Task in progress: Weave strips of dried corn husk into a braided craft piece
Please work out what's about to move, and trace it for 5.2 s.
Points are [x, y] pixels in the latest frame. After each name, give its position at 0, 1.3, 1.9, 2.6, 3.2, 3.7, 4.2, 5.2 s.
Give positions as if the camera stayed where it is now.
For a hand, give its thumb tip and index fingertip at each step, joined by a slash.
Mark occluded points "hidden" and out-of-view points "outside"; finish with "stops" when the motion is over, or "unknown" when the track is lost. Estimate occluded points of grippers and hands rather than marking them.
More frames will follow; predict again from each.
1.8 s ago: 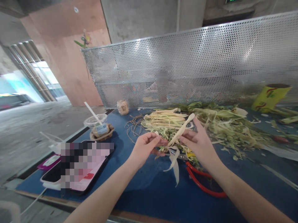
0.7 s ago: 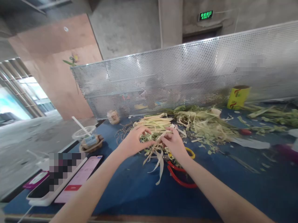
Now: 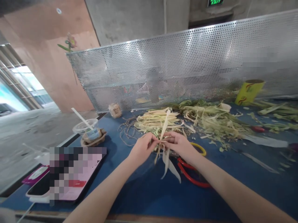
pale corn husk strip: [162, 135] [156, 137] [188, 114] [190, 102] [157, 127] [154, 130] [159, 133] [170, 145]
thin corn husk sliver: hidden [131, 125] [128, 133] [190, 117] [179, 140] [196, 129] hidden hidden
left hand: [157, 140]/[155, 143] [122, 118]/[122, 124] [117, 116]/[119, 115] [193, 104]/[196, 102] [163, 128]/[165, 131] [155, 127]/[154, 131] [161, 133]/[166, 139] [166, 140]/[164, 142]
right hand: [162, 144]/[162, 137] [163, 144]/[164, 142] [189, 117]/[189, 118] [196, 113]/[194, 111] [174, 130]/[171, 132] [189, 119]/[185, 122] [213, 115]/[219, 106] [167, 141]/[168, 146]

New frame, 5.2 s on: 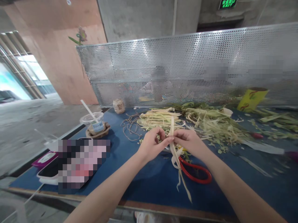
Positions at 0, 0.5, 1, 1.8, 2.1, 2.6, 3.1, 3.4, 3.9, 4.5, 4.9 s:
pale corn husk strip: [172, 142] [172, 140] [172, 140] [169, 145] [170, 148] [172, 149] [173, 148] [171, 146] [168, 140] [165, 135] [169, 138]
left hand: [169, 137]/[166, 139] [171, 138]/[167, 144] [172, 138]/[169, 144] [168, 139]/[169, 141] [167, 142]/[167, 146] [171, 145]/[167, 148] [171, 138]/[166, 143] [165, 130]/[164, 135] [162, 129]/[164, 127] [163, 132]/[164, 133] [166, 132]/[166, 135]
right hand: [170, 138]/[169, 143] [171, 136]/[170, 136] [174, 133]/[176, 135] [172, 136]/[174, 139] [171, 138]/[175, 141] [172, 142]/[175, 144] [179, 138]/[181, 139] [182, 130]/[180, 128] [168, 140]/[169, 140] [168, 134]/[167, 137] [171, 134]/[170, 137]

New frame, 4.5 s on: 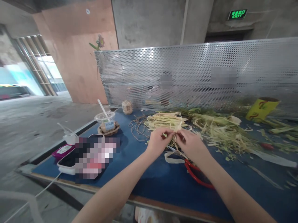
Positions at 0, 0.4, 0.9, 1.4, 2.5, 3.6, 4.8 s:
pale corn husk strip: [175, 136] [178, 140] [178, 138] [178, 138] [179, 133] [174, 137] [195, 139]
left hand: [172, 134]/[174, 135] [176, 134]/[175, 136] [177, 135]/[175, 139] [177, 134]/[175, 137] [177, 137]/[179, 136] [176, 137]/[177, 134] [174, 132]/[182, 132]
right hand: [178, 135]/[176, 139] [180, 136]/[179, 139] [180, 137]/[178, 139] [182, 134]/[181, 138] [184, 134]/[183, 136] [184, 134]/[183, 134] [195, 133]/[195, 133]

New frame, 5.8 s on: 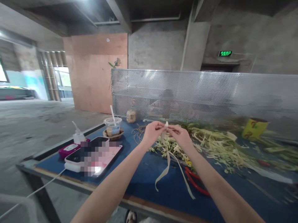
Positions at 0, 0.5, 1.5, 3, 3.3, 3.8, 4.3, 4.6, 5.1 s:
pale corn husk strip: [167, 141] [176, 142] [185, 140] [182, 140] [180, 140] [181, 143] [181, 141] [178, 141] [171, 144]
left hand: [167, 128]/[165, 127] [182, 130]/[179, 129] [186, 140]/[190, 138] [184, 129]/[183, 131] [182, 130]/[181, 131] [181, 131]/[180, 133] [182, 130]/[182, 132] [180, 131]/[178, 133] [171, 130]/[170, 133]
right hand: [167, 127]/[165, 127] [182, 126]/[182, 130] [197, 119]/[198, 123] [185, 127]/[185, 124] [185, 129]/[183, 127] [187, 133]/[182, 129] [186, 130]/[184, 129] [182, 130]/[181, 130] [178, 136]/[177, 137]

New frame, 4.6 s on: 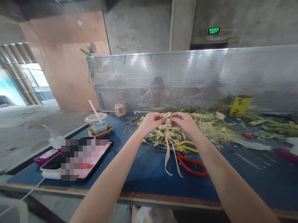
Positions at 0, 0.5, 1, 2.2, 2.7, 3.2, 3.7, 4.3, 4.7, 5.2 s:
pale corn husk strip: [167, 131] [161, 135] [158, 132] [164, 138] [166, 138] [168, 140] [168, 139] [168, 139] [169, 139] [168, 136]
left hand: [168, 119]/[167, 122] [159, 120]/[159, 123] [155, 118]/[155, 121] [162, 125]/[157, 120] [165, 129]/[160, 119] [166, 135]/[165, 124] [165, 127]/[160, 120] [166, 135]/[160, 120] [167, 135]/[161, 120] [162, 127]/[158, 121]
right hand: [170, 119]/[170, 118] [166, 125]/[166, 126] [163, 133]/[160, 120] [163, 127]/[163, 128] [166, 126]/[166, 128] [168, 126]/[169, 128] unknown

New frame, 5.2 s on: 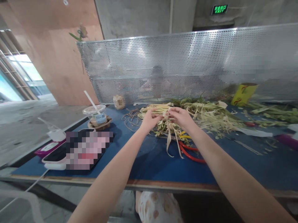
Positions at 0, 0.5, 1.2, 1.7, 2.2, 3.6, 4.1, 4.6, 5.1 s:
pale corn husk strip: [169, 126] [170, 124] [167, 120] [160, 110] [173, 107] [164, 121] [166, 122] stops
left hand: [163, 117]/[159, 111] [164, 115]/[169, 121] [153, 105]/[160, 105] [162, 109]/[164, 108] [156, 114]/[168, 113] [166, 123]/[170, 120] [167, 121]/[166, 111] [171, 126]/[166, 119] [168, 121]/[170, 113]
right hand: [168, 111]/[169, 112] [165, 115]/[167, 113] [176, 109]/[178, 120] [165, 115]/[166, 113] [172, 106]/[171, 107] [171, 109]/[168, 109] [166, 112]/[170, 111] [168, 111]/[167, 114] [167, 112]/[169, 114]

